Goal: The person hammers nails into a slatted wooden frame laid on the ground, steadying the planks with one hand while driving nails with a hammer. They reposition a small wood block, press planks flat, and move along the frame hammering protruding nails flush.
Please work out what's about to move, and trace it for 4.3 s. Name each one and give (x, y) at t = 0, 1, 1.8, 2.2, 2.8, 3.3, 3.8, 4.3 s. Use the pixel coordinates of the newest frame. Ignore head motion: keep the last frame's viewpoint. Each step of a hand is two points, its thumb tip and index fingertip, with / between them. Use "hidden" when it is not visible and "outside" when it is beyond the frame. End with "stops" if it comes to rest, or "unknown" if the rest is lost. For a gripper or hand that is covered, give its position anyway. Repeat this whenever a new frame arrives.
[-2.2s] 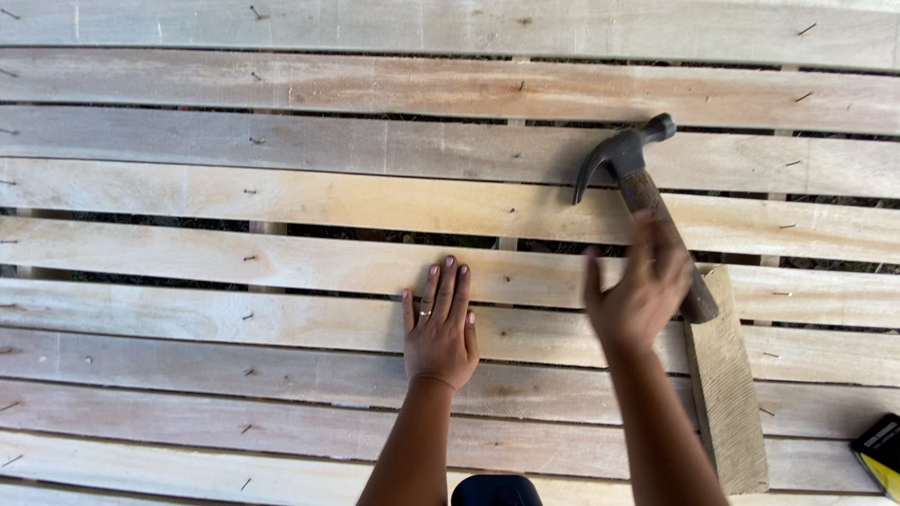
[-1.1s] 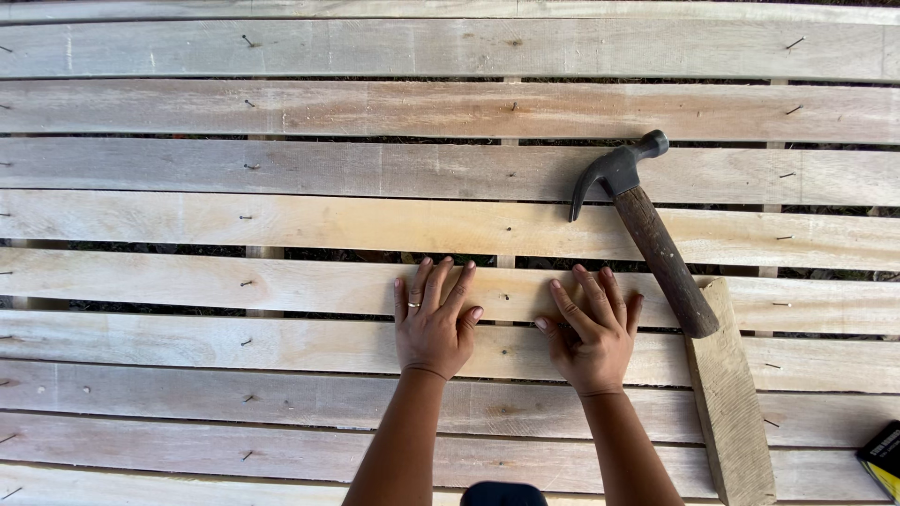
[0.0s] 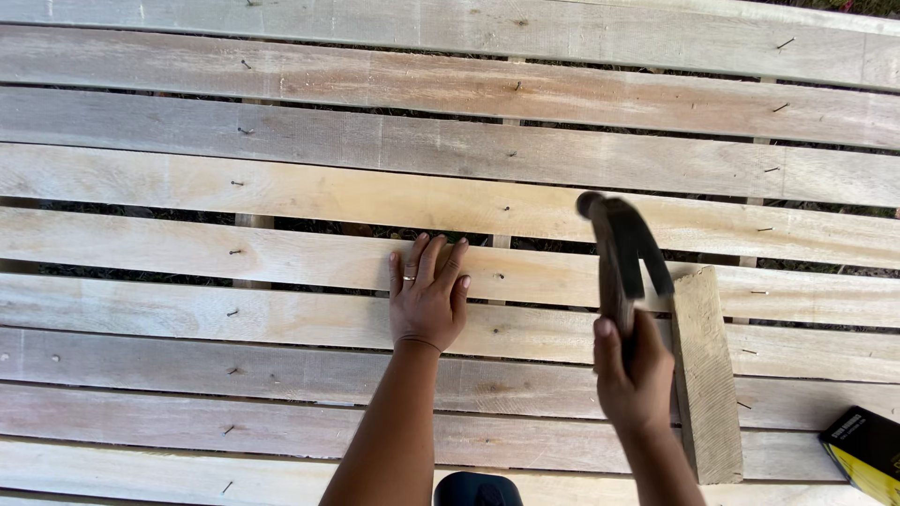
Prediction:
claw hammer with wooden handle: (619, 281) (598, 297) (661, 290) (585, 291) (653, 172) (552, 399) (545, 343) (558, 382)
left hand: (465, 277)/(464, 239) (468, 273)/(471, 233) (461, 285)/(448, 239) (458, 280)/(445, 234) (460, 285)/(448, 239) (454, 273)/(435, 224) (415, 438)/(383, 390) (410, 440)/(387, 366)
right hand: (600, 319)/(606, 326) (568, 342)/(567, 354) (620, 347)/(609, 343) (576, 329)/(587, 344) (631, 202)/(659, 211) (549, 421)/(559, 406) (546, 376)/(555, 389) (548, 409)/(542, 422)

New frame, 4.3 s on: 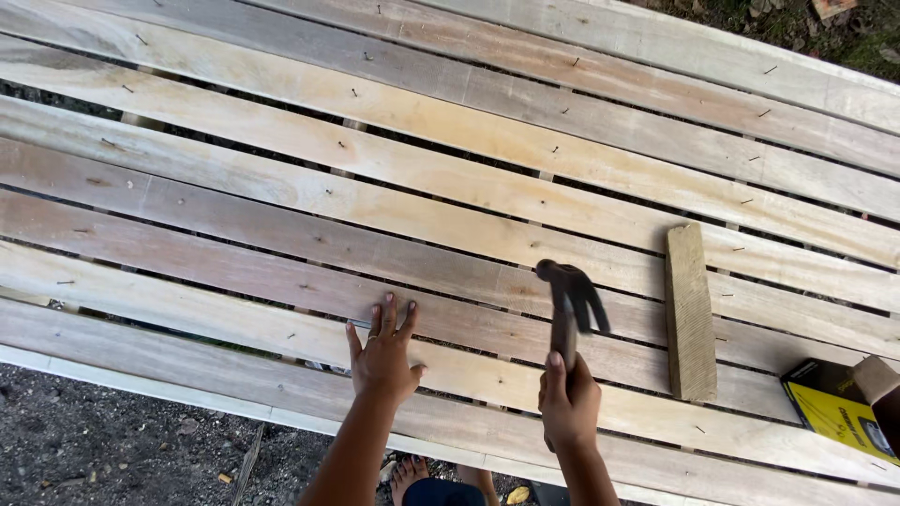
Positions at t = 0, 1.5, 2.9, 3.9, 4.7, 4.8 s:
claw hammer with wooden handle: (565, 323) (588, 312) (665, 193) stops
left hand: (421, 372)/(412, 303) (412, 322)/(418, 269) (507, 202)/(509, 166) (505, 204)/(502, 174) stops
right hand: (553, 349)/(543, 366) (563, 341)/(574, 345) (535, 194)/(534, 186) (560, 230)/(580, 200) stops

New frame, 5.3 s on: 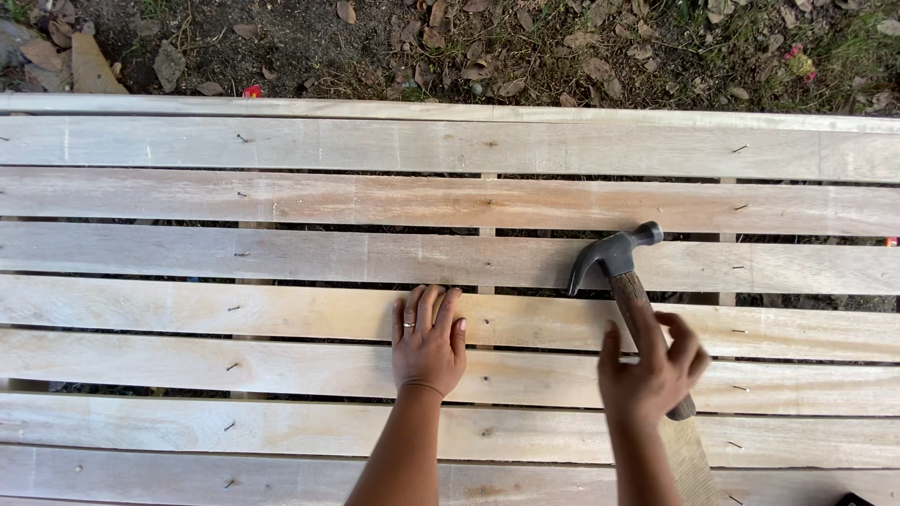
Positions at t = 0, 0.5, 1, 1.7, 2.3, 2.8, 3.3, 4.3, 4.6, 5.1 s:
claw hammer with wooden handle: (636, 306) (634, 302) (578, 385) (581, 390) (531, 373) (544, 344) (530, 348) (644, 221) stops
left hand: (461, 320)/(454, 289) (464, 320)/(456, 290) (464, 319)/(458, 289) (465, 317)/(460, 287) (468, 317)/(464, 284) (465, 319)/(462, 282) (462, 322)/(464, 282) (464, 297)/(449, 258) (487, 306)/(458, 234) (484, 310)/(457, 241)
right hand: (606, 321)/(632, 304) (616, 315)/(645, 319) (560, 406)/(579, 402) (563, 412)/(576, 407) (529, 397)/(541, 382) (534, 376)/(548, 371) (536, 374)/(555, 383) (515, 300)/(526, 254) (513, 304)/(525, 260) (510, 310)/(523, 264)

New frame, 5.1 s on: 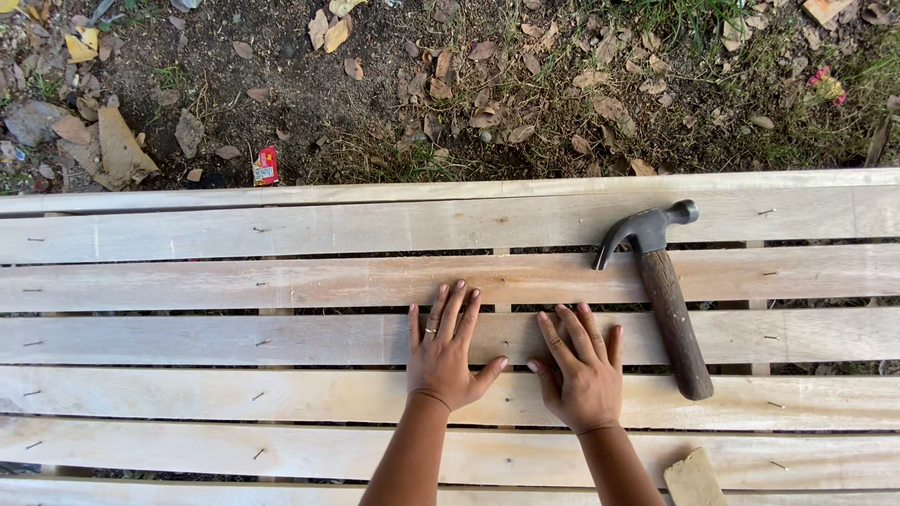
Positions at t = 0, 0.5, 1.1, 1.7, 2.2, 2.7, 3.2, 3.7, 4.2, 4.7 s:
left hand: (504, 360)/(473, 291) (496, 296)/(480, 255) (510, 301)/(475, 250) (492, 311)/(468, 262) (492, 303)/(471, 257) (483, 303)/(453, 265) (480, 345)/(459, 296) (481, 340)/(456, 291) (465, 325)/(452, 281) (466, 332)/(451, 286)
right hand: (531, 360)/(541, 314) (527, 358)/(541, 312) (517, 364)/(546, 310) (516, 364)/(540, 311) (516, 362)/(540, 310) (520, 354)/(541, 307) (529, 348)/(539, 306) (528, 343)/(540, 301) (530, 346)/(540, 305) (615, 317)/(642, 290)

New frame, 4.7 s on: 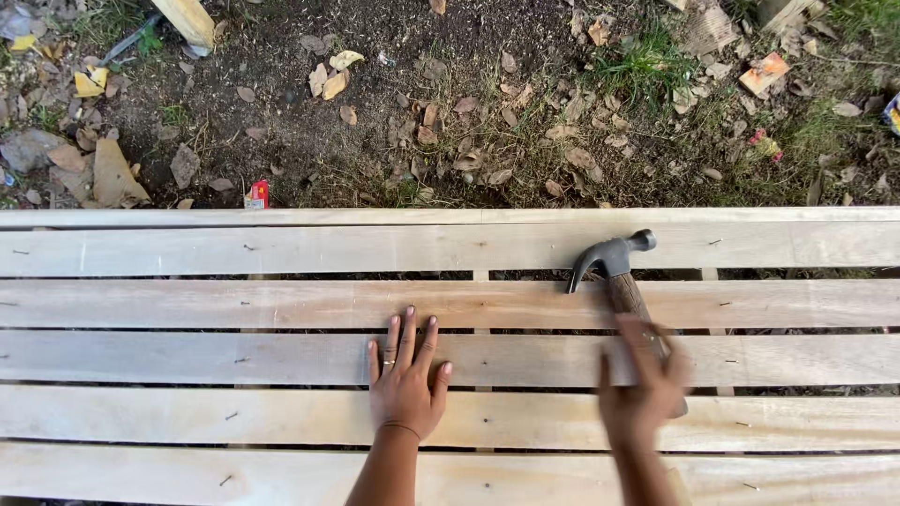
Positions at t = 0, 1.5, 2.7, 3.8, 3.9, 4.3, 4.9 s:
claw hammer with wooden handle: (631, 308) (557, 429) (545, 416) (611, 279) (611, 279) (611, 279) (570, 379)
left hand: (446, 363)/(432, 316) (446, 357)/(439, 312) (447, 356)/(441, 311) (450, 344)/(433, 306) (447, 337)/(432, 296) (447, 336)/(437, 298) (448, 326)/(443, 288)
right hand: (591, 346)/(615, 320) (566, 440)/(536, 450) (541, 449)/(567, 417) (497, 341)/(512, 302) (500, 346)/(512, 307) (568, 330)/(594, 297) (569, 422)/(565, 407)

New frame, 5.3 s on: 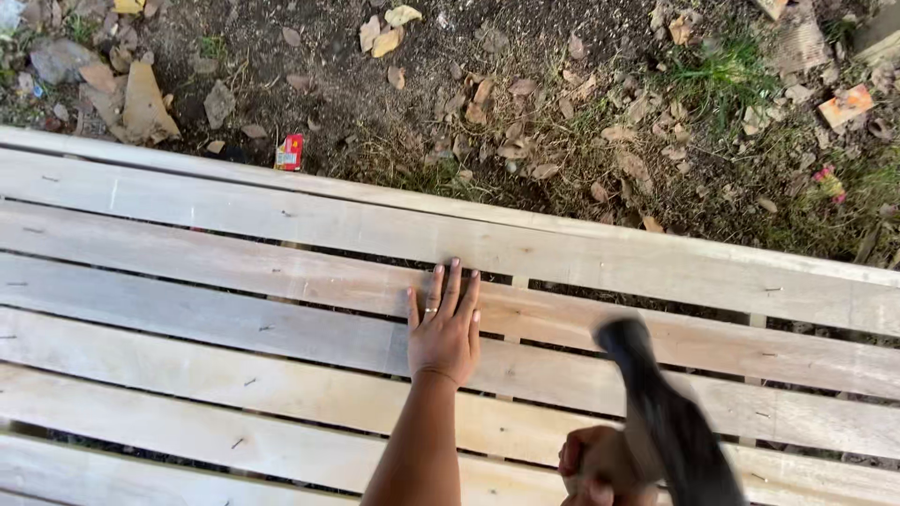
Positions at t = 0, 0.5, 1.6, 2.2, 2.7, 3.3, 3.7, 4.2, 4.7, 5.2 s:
claw hammer with wooden handle: (651, 429) (557, 374) (662, 283) stops
small wood block: outside outside outside outside outside outside outside outside outside (597, 372)
left hand: (474, 314)/(475, 273) (474, 316)/(474, 274) (455, 332)/(451, 288) (457, 335)/(450, 286) (458, 393)/(436, 341) (471, 351)/(447, 300) (465, 401)/(431, 358) outside/(433, 498) outside/(498, 466) (530, 444)/(527, 432)
right hand: (602, 443)/(585, 429) (561, 404)/(564, 408) (539, 365)/(566, 326) (542, 358)/(575, 326) (536, 353)/(569, 314) (538, 332)/(578, 292) outside/(531, 486) outside/(572, 460) outside (606, 406)/(615, 357)

